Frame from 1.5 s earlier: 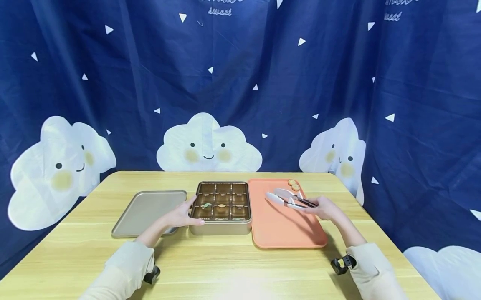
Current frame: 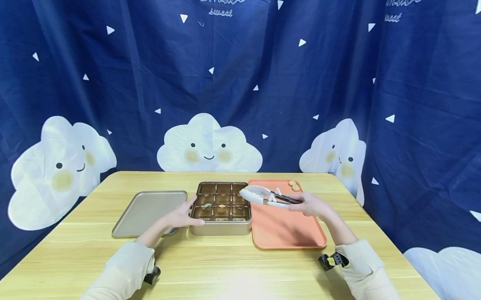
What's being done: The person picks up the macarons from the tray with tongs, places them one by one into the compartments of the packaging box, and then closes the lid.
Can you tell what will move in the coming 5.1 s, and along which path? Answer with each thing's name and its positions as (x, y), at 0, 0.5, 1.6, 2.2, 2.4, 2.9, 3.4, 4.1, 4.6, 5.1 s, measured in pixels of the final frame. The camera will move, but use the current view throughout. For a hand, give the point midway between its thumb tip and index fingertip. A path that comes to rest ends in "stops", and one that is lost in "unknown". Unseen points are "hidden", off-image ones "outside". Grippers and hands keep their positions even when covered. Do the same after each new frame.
metal tongs with white tips: (271, 197) (269, 198) (302, 193) (304, 194) (305, 195) (305, 198) (307, 200) (305, 198) (289, 190) (260, 187)
right hand: (285, 203) (283, 203) (311, 204) (314, 206) (313, 207) (314, 206) (317, 210) (314, 203) (301, 198) (271, 194)

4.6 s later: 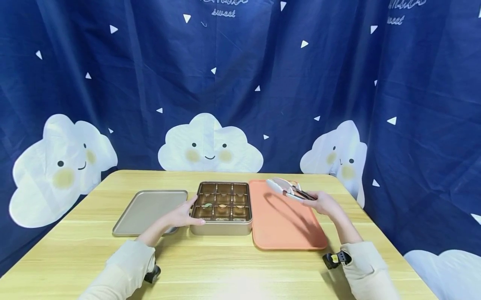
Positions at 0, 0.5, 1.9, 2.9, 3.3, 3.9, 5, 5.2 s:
metal tongs with white tips: (290, 191) (261, 187) (273, 180) (306, 189) (307, 190) (305, 192) (268, 184) (254, 184)
right hand: (302, 199) (272, 194) (282, 187) (314, 200) (314, 201) (312, 201) (277, 188) (264, 189)

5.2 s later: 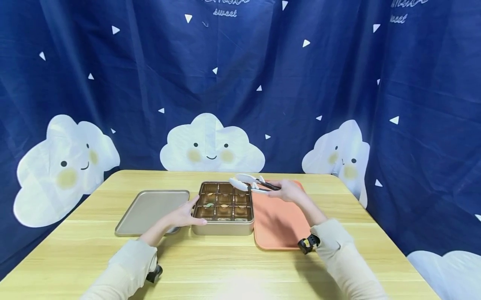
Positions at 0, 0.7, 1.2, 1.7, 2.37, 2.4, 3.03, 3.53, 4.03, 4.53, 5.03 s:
metal tongs with white tips: (256, 184) (258, 185) (278, 179) (310, 175) (325, 190) (326, 191) (326, 202) stops
left hand: (200, 208) (200, 208) (200, 208) (201, 208) (200, 209) (200, 209) (200, 209) (200, 209) (200, 209) (199, 208) (184, 199)
right hand: (266, 189) (266, 190) (288, 187) (313, 188) (326, 202) (326, 203) (330, 212) (335, 207) (328, 192) (302, 184) (265, 185)

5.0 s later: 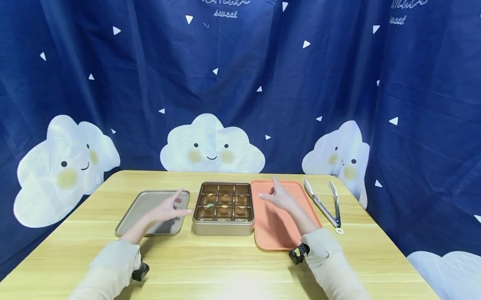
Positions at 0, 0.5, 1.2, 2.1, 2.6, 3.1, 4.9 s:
left hand: (184, 200) (154, 196) (127, 202) (130, 206) (128, 204) (126, 198) (166, 165)
right hand: (265, 185) (233, 187) (187, 199) (172, 218) (172, 221) (172, 214) unknown

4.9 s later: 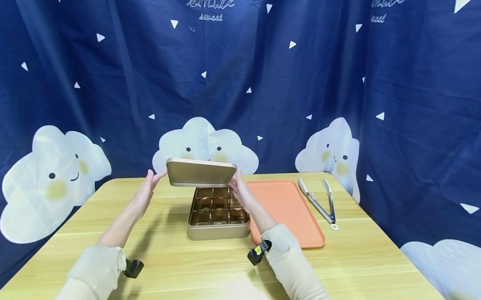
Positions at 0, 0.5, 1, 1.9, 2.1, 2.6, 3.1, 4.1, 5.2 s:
square metal box lid: hidden (212, 175) (218, 182) (220, 195) (221, 197) stops
left hand: (157, 171) (170, 175) (184, 182) (191, 201) (192, 204) (192, 208) stops

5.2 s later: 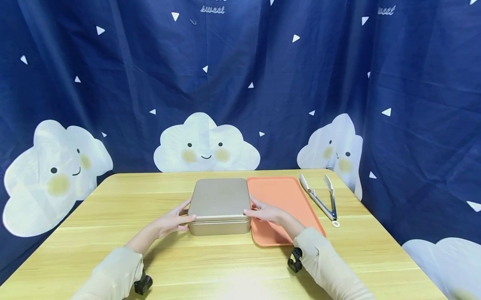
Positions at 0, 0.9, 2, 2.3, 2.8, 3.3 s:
left hand: (192, 208) (191, 209) (189, 198) (194, 200) stops

